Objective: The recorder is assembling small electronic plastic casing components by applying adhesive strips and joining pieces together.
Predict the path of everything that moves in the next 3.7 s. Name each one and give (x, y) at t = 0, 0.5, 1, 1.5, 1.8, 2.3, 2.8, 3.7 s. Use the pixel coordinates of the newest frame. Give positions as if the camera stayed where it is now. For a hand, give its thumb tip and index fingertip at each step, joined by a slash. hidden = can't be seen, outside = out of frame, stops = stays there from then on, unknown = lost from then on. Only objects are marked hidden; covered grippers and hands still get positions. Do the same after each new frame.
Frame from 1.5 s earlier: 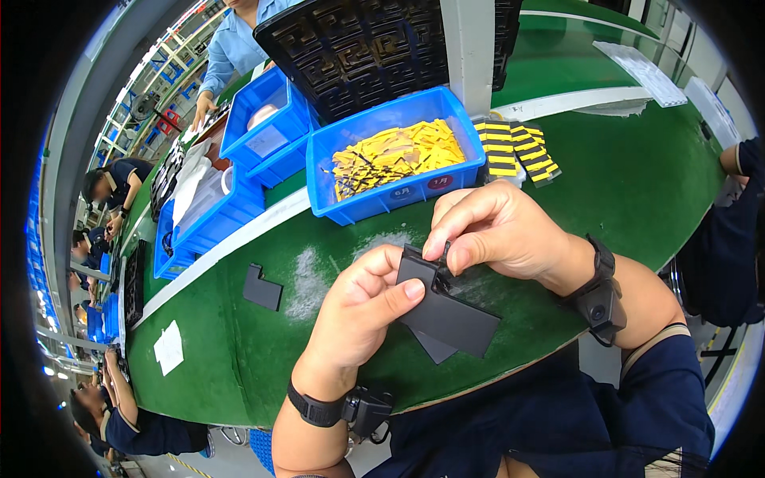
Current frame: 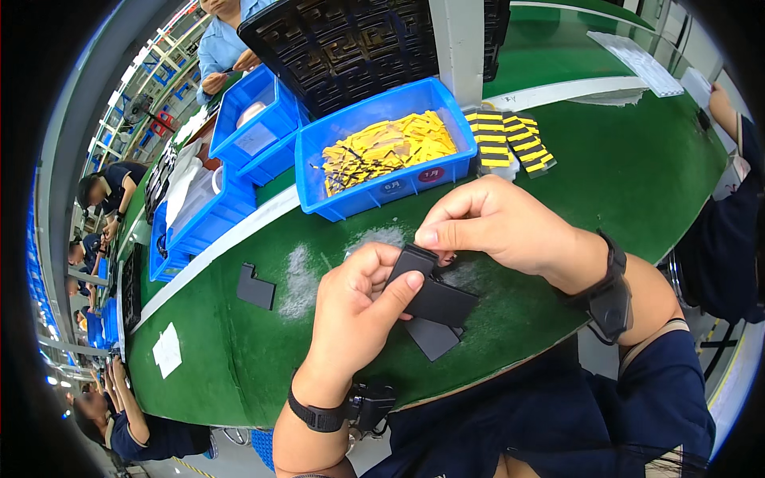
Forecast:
black L-shaped plastic casing: (432, 295) (434, 299) (440, 301) (423, 278) (426, 288) (429, 310) (420, 301) (420, 301)
left hand: (417, 274)/(413, 267) (421, 278)/(413, 272) (428, 282)/(423, 272) (393, 257)/(396, 244) (394, 259)/(403, 249) (405, 274)/(411, 260) (441, 324)/(392, 248) (437, 329)/(402, 248)
right hand: (422, 244)/(418, 246) (427, 258)/(420, 251) (440, 259)/(431, 250) (418, 252)/(410, 244) (424, 253)/(418, 243) (425, 271)/(421, 254) (431, 215)/(418, 205) (432, 235)/(428, 230)

